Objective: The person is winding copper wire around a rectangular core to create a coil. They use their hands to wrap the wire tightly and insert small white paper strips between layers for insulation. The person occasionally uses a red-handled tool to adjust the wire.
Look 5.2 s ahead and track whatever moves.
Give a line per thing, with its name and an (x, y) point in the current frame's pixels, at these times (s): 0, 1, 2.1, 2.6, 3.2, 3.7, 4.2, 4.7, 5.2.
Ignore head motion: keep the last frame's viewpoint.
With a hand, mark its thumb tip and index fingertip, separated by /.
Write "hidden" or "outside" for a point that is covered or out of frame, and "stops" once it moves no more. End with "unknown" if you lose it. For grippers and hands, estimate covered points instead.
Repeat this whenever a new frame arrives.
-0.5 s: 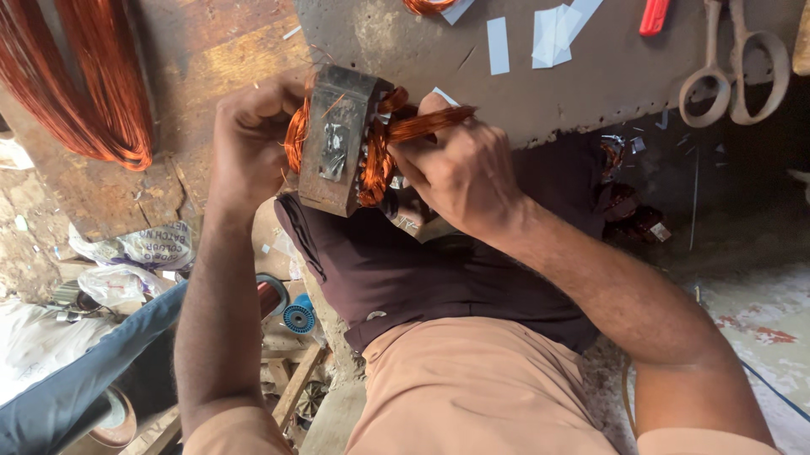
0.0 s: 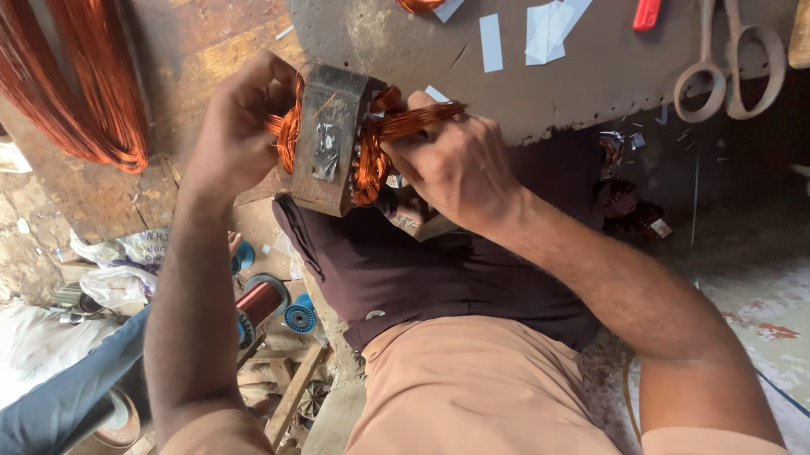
metal stator core with copper windings: (329, 139) (323, 131) (343, 154) (338, 156) (337, 122) (327, 128) (332, 129) (319, 126) (320, 129)
copper wire coil loop: (418, 120) (418, 111) (424, 116) (422, 122) (409, 120) (419, 149) (416, 157) (385, 152) (397, 194)
left hand: (290, 135)/(303, 96) (298, 125)/(302, 81) (306, 170)/(321, 109) (284, 157)/(293, 130) (274, 136)/(267, 70) (284, 149)/(304, 105) (289, 148)/(315, 120) (298, 148)/(312, 129) (300, 151)/(313, 134)
right hand: (386, 144)/(414, 155) (395, 135)/(411, 142) (391, 138)/(404, 123) (373, 215)/(384, 188) (421, 140)/(422, 128) (422, 160)/(436, 126) (434, 151)/(430, 140) (381, 156)/(395, 148) (393, 156)/(384, 134)

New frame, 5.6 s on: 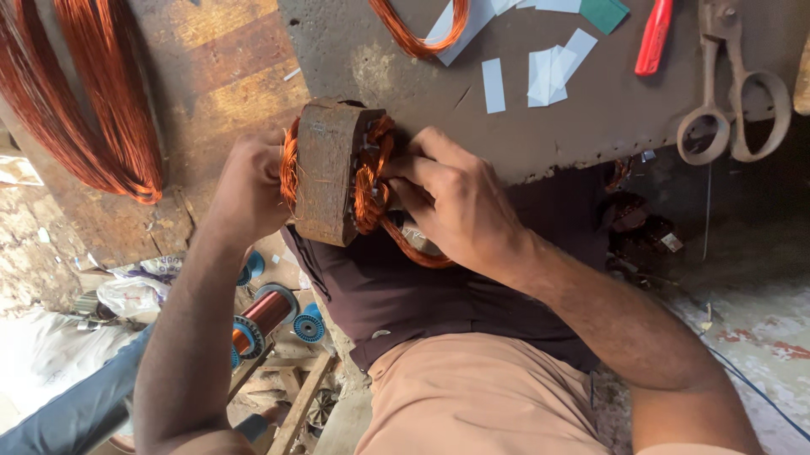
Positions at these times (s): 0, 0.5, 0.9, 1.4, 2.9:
left hand: (318, 183)/(323, 167) (316, 183)/(325, 157) (310, 176)/(316, 152) (304, 178)/(313, 151) (321, 179)/(320, 124)

